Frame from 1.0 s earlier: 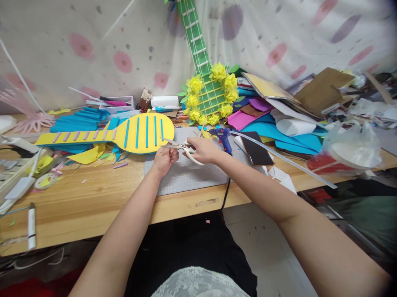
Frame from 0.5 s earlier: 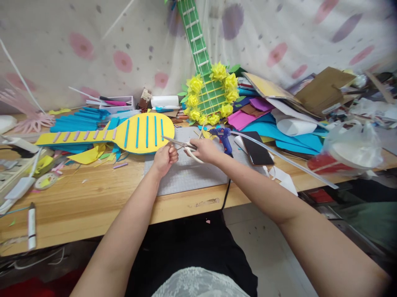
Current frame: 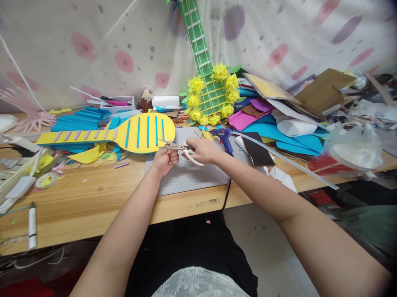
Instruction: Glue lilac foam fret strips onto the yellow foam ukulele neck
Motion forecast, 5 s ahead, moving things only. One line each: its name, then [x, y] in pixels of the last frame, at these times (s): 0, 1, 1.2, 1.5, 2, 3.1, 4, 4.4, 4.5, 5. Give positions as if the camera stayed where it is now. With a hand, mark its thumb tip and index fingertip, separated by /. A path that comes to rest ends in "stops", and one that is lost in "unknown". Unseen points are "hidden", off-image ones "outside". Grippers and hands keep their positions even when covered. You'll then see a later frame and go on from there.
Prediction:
white-handled scissors: [184, 149] [185, 150] [185, 149] [184, 149] [198, 142] [199, 143] [204, 141] [190, 149] stops
small lilac foam strip: [169, 148] [171, 148] [171, 148] [171, 147] [175, 157] [174, 160] [180, 146] [177, 146] [176, 147] [175, 148]
left hand: [175, 150]/[167, 153] [175, 146]/[169, 153] [173, 144]/[169, 153] [172, 140]/[169, 153] [174, 151]/[174, 153] [181, 143]/[182, 145] [184, 142]/[182, 141] [179, 144]/[176, 145] [177, 145]/[174, 145] [177, 144]/[174, 147]
right hand: [183, 154]/[189, 151] [183, 157]/[189, 153] [183, 155]/[189, 153] [184, 153]/[190, 152] [198, 146]/[202, 145] [199, 147]/[203, 147] [199, 144]/[203, 146] [187, 154]/[194, 153] [186, 155]/[193, 153] [184, 156]/[191, 157]

